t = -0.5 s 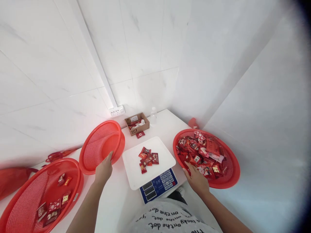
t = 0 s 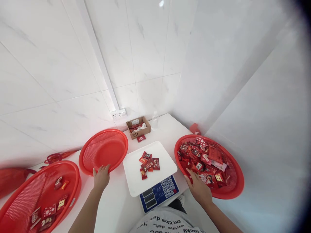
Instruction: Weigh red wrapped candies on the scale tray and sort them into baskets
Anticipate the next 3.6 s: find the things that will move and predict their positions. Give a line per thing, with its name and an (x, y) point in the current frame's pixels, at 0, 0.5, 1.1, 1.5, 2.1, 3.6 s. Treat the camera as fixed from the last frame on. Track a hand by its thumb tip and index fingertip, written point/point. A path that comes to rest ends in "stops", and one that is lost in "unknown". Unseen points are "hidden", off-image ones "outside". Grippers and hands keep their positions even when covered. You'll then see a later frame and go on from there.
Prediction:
left hand: (106, 171)/(110, 166) (117, 165)/(114, 156) (157, 167)/(154, 158) (148, 156)/(147, 154) (121, 150)/(115, 143) (120, 147)/(119, 145)

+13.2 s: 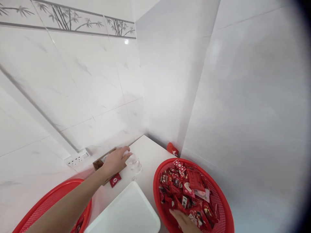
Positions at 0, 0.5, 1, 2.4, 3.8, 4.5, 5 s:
clear plastic bottle: (133, 162) (125, 149) stops
left hand: (129, 152)/(129, 153) (126, 141)/(125, 141) (128, 163)/(126, 156) outside outside outside outside

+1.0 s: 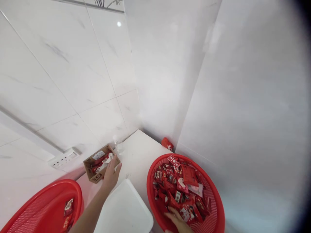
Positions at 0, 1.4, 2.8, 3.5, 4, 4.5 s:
left hand: (120, 163)/(117, 155) outside outside outside outside outside

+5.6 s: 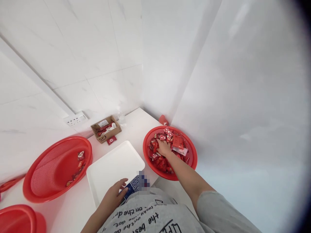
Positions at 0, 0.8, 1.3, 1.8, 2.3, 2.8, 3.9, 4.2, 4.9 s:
large red snack packet: hidden hidden hidden hidden (157, 147) (126, 166) (120, 186) (122, 186) (116, 180)
dark red and white wrapped candy: hidden hidden hidden hidden hidden (135, 159) (130, 155) stops
left hand: (127, 188)/(128, 181) (128, 185)/(130, 179) (128, 186)/(129, 180) (128, 186)/(129, 180) (132, 184)/(132, 178) (123, 165)/(124, 163) (118, 179)/(119, 180) (122, 180)/(121, 183) (116, 175)/(117, 177)
right hand: (158, 150)/(156, 141) (158, 153)/(155, 148) (155, 149)/(153, 145) (156, 148)/(153, 144) (159, 146)/(158, 141) (134, 165)/(132, 158) (122, 178)/(122, 181) (125, 180)/(127, 184) (164, 155)/(163, 154)

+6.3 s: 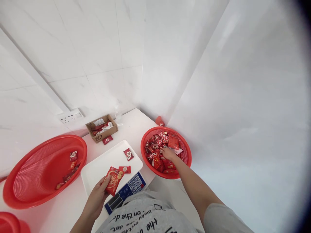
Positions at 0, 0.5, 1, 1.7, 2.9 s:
large red snack packet: (113, 181) (112, 182) (115, 180) (104, 177) (101, 177)
small red candy packet with round logo: hidden hidden (157, 150) (128, 167) (128, 169)
left hand: (111, 174)/(115, 175) (110, 176)/(114, 177) (113, 174)/(117, 176) (107, 181)/(99, 171) (120, 175)/(119, 174)
right hand: (161, 151)/(161, 152) (163, 154)/(162, 150) (159, 154)/(159, 149) (131, 174)/(128, 165) (149, 169)/(149, 162)

